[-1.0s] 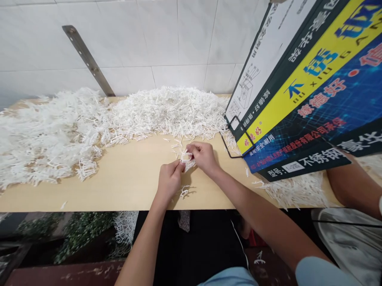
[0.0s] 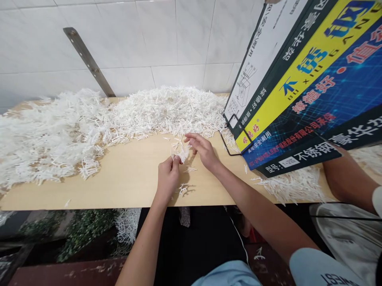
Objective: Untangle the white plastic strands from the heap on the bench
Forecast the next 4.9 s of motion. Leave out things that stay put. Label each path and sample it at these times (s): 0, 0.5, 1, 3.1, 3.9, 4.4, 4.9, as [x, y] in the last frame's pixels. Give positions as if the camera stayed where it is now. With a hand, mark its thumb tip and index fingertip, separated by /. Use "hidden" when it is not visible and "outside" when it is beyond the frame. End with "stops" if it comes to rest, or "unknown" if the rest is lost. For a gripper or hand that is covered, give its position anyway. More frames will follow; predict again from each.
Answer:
tangled clump of white plastic strands: hidden hidden hidden hidden hidden [103, 161] [122, 164]
left hand: [177, 157]/[180, 167] [175, 157]/[179, 167] [176, 157]/[180, 165] [121, 224]/[92, 219] [94, 163]/[84, 158] [135, 175]/[140, 166] [136, 188]/[147, 171]
right hand: [188, 141]/[183, 139] [199, 131]/[195, 141] [203, 131]/[197, 138] [187, 140]/[183, 138] [177, 154]/[178, 160] [177, 154]/[178, 162] [147, 164]/[152, 163]

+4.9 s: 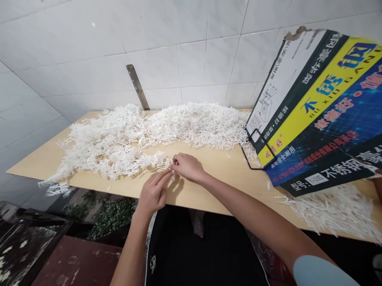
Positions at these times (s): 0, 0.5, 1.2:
tangled clump of white plastic strands: [153, 161] [191, 182] [197, 179]
left hand: [161, 183]/[172, 170] [133, 155]/[136, 150] [170, 171]/[170, 161]
right hand: [171, 165]/[175, 165] [203, 185]/[210, 191] [216, 190]/[208, 181]

